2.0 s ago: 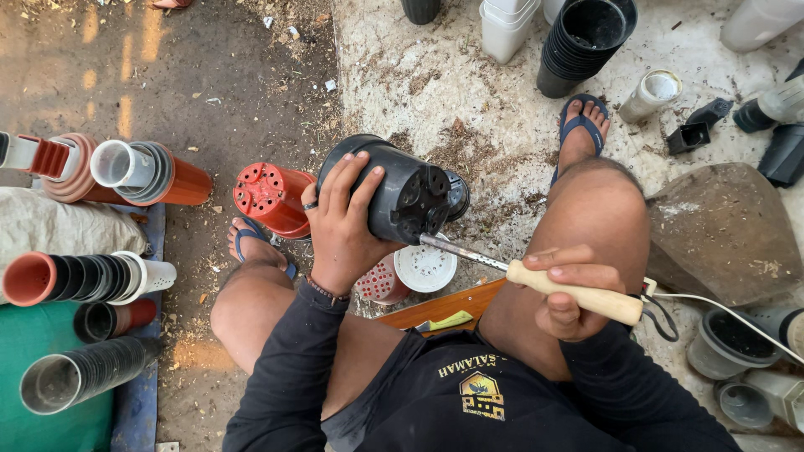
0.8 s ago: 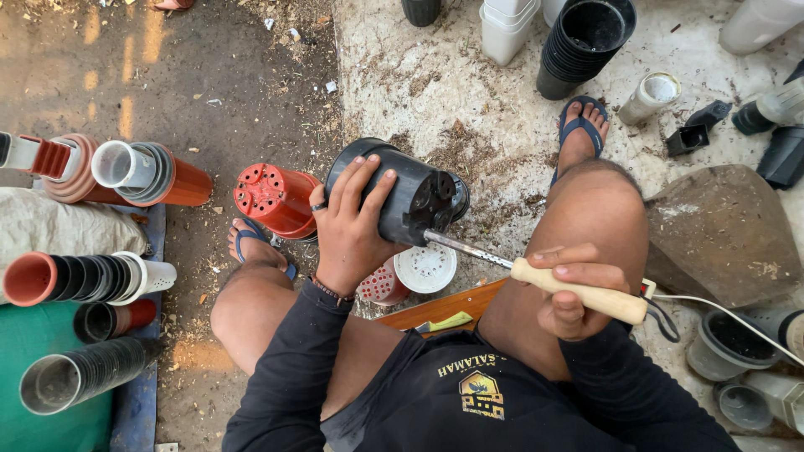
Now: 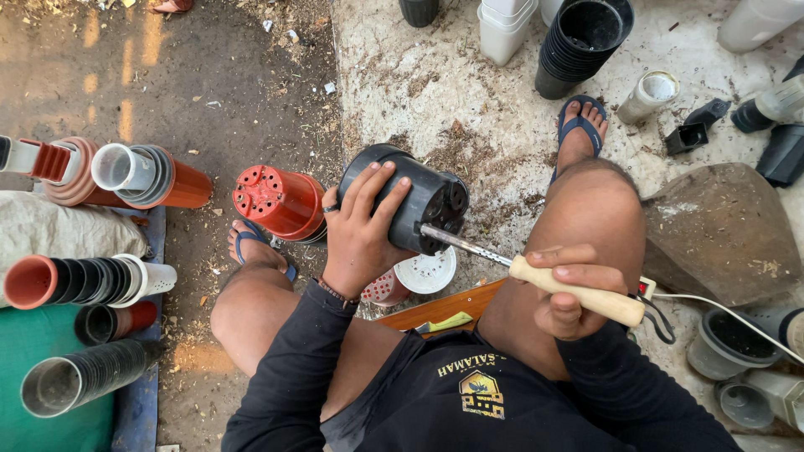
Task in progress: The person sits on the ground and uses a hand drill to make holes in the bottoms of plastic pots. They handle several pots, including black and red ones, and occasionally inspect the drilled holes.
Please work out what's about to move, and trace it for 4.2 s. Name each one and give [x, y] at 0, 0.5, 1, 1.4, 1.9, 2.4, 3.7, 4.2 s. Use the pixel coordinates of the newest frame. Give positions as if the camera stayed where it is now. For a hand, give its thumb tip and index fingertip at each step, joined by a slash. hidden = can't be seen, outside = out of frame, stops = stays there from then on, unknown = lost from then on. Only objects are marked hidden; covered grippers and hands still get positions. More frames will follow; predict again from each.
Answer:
soldering iron with wooden handle: [530, 272] [530, 271] [554, 266] [542, 268] [546, 267] [557, 265] [574, 257] [588, 247]
left hand: [425, 243]/[406, 181] [423, 242]/[406, 184] [424, 249]/[405, 186] [422, 252]/[412, 192] [423, 251]/[412, 192] [417, 247]/[399, 191] [417, 245]/[380, 181] [413, 244]/[369, 179]
right hand: [569, 303]/[570, 268] [564, 301]/[568, 266] [598, 292]/[601, 259] [585, 297]/[584, 263] [580, 296]/[587, 262] [601, 296]/[604, 259] [625, 288]/[626, 253] [652, 271]/[643, 241]

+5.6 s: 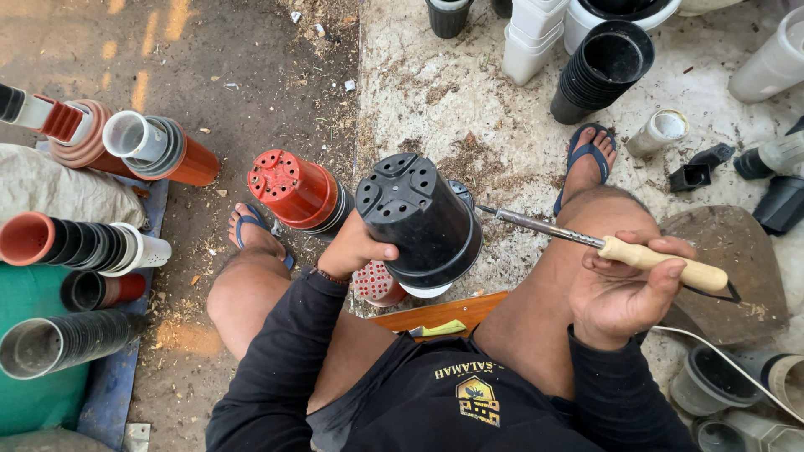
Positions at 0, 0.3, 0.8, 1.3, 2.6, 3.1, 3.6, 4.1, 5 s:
soldering iron with wooden handle: [612, 249] [638, 231] [735, 228] outside hidden hidden hidden outside [595, 243]
black plastic pot: [418, 220] [420, 209] [511, 245] [546, 220] hidden hidden hidden hidden hidden
black plastic pot: [462, 196] [462, 196] [462, 196] [462, 196] [458, 215] [486, 170] [433, 117] [443, 116] [410, 202]
left hand: [396, 253]/[400, 190] [420, 261]/[393, 164] [472, 220]/[490, 209] [531, 175]/[543, 187] [454, 191]/[423, 176] [464, 132]/[475, 151] [409, 101]/[429, 108] [409, 82]/[428, 85] [347, 178]/[362, 169]
right hand: [686, 268]/[656, 247] [708, 256]/[679, 240] outside/[784, 249] outside [597, 105]/[605, 108] [595, 100]/[609, 104] [597, 95]/[612, 102] [659, 115]/[660, 115] [673, 261]/[656, 233]

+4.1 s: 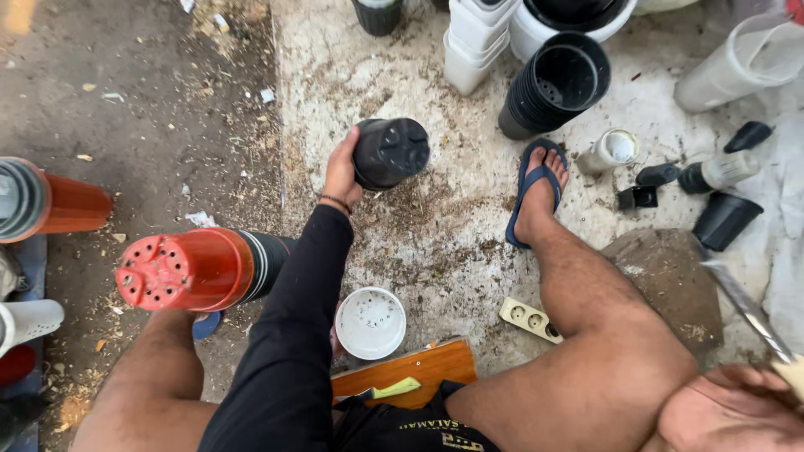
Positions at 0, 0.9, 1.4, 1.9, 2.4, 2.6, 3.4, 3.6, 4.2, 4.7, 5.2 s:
soldering iron with wooden handle: [781, 354] [569, 406] [557, 422] [544, 438] [532, 438] [535, 437] [556, 433] [545, 439] [552, 438] [561, 436] [545, 436]
black plastic pot: [389, 153] [356, 282] [361, 285] [352, 282] [349, 282] [349, 283] [348, 279] [349, 280] [351, 282] [341, 279] [343, 282]
left hand: [349, 128]/[371, 128] [272, 300]/[292, 280] [277, 309]/[289, 293] [274, 315]/[280, 306] [280, 318]/[285, 305] [277, 318]/[283, 305] [270, 309]/[279, 302] [275, 313]/[282, 307] [277, 310]/[286, 305] [258, 304]/[272, 293] [262, 310]/[273, 307]
right hand: [616, 191]/[614, 182] outside/[634, 399] outside/[636, 419] outside/[619, 444] outside/[603, 439] outside/[604, 439] outside/[635, 444] outside/[618, 443] outside/[628, 444] outside/[649, 451] outside/[627, 449]

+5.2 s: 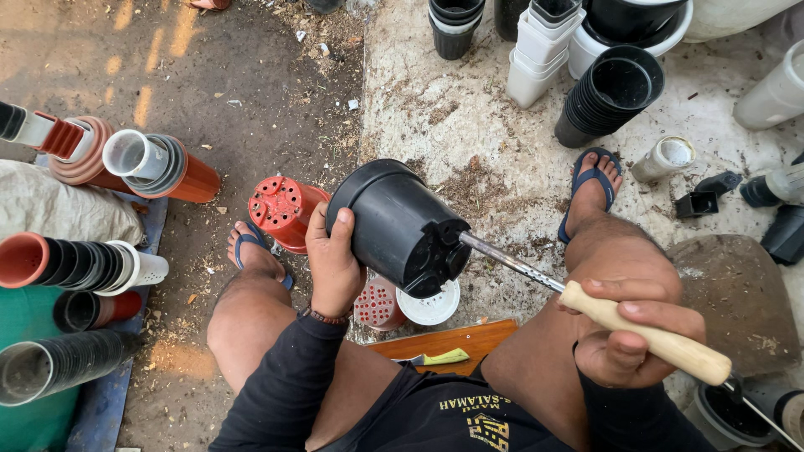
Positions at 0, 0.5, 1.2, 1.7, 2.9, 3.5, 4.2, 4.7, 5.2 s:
soldering iron with wooden handle: [583, 300] [581, 302] [584, 302] [584, 305] [579, 309] [571, 308] [569, 282] [619, 119] [609, 166]
black plastic pot: [400, 227] [400, 227] [394, 226] [394, 230] [387, 223] [387, 223] [382, 210] [336, 185] [345, 186]
left hand: [341, 212]/[348, 214] [341, 211]/[347, 212] [334, 210]/[340, 209] [335, 217]/[341, 216] [326, 208]/[331, 210] [325, 209]/[332, 214] [317, 200]/[325, 198] [266, 189]/[284, 171] [277, 190]/[292, 172]
right hand: [638, 346]/[660, 307] [638, 350]/[662, 314] [635, 348]/[657, 313] [633, 349]/[647, 308] [623, 351]/[634, 311] [616, 351]/[626, 312] [622, 312]/[625, 271] [697, 121]/[664, 121] [676, 155]/[661, 155]

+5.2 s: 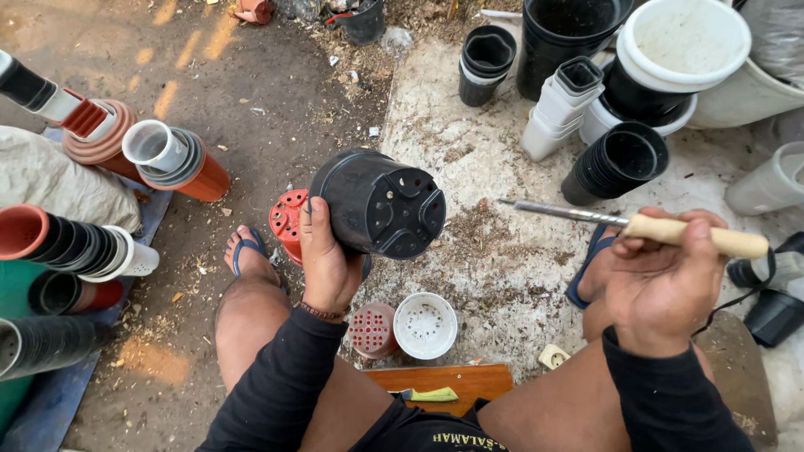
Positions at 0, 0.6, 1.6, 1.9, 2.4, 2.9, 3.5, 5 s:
soldering iron with wooden handle: [637, 226] [585, 250] [571, 266] [563, 266] [565, 265] [565, 267] [561, 276] [554, 280]
left hand: [314, 197]/[329, 182] [318, 205]/[329, 188] [334, 214]/[331, 205] [329, 216]/[328, 206] [330, 214]/[328, 202] [331, 213]/[330, 202] [323, 209]/[323, 200] [326, 206]/[330, 194]
right hand: [704, 226]/[688, 224] [635, 246]/[630, 250] [612, 272]/[613, 262] [598, 274]/[603, 263] [598, 275]/[604, 262] [598, 276]/[604, 263] [597, 288]/[600, 272] [588, 291]/[598, 272]

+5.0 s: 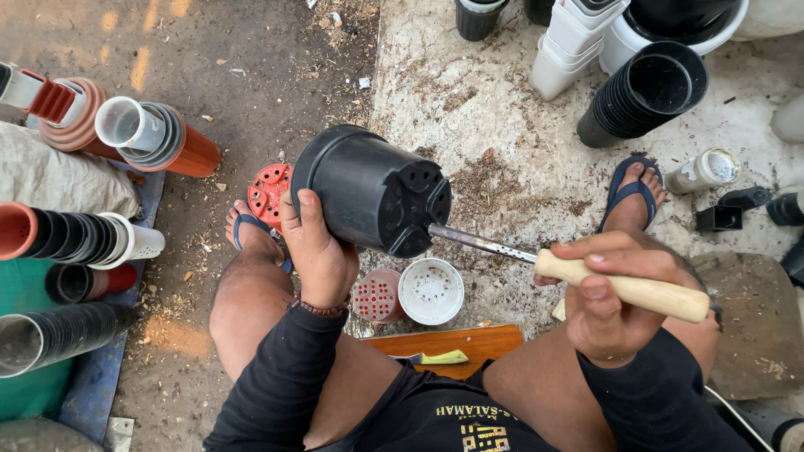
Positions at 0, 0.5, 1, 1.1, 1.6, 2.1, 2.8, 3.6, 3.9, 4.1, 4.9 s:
soldering iron with wooden handle: [559, 267] [571, 269] [563, 267] [563, 267] [559, 268] [564, 267] [575, 277] [568, 277] [567, 276] stops
right hand: [598, 280]/[610, 256] [614, 285]/[626, 259] [601, 282]/[608, 258] [599, 281]/[608, 258] [598, 279]/[609, 255] [600, 280]/[611, 259] [622, 290]/[628, 265] [609, 293]/[617, 266] [608, 293]/[613, 267] [598, 288]/[605, 268] [598, 287]/[610, 262]

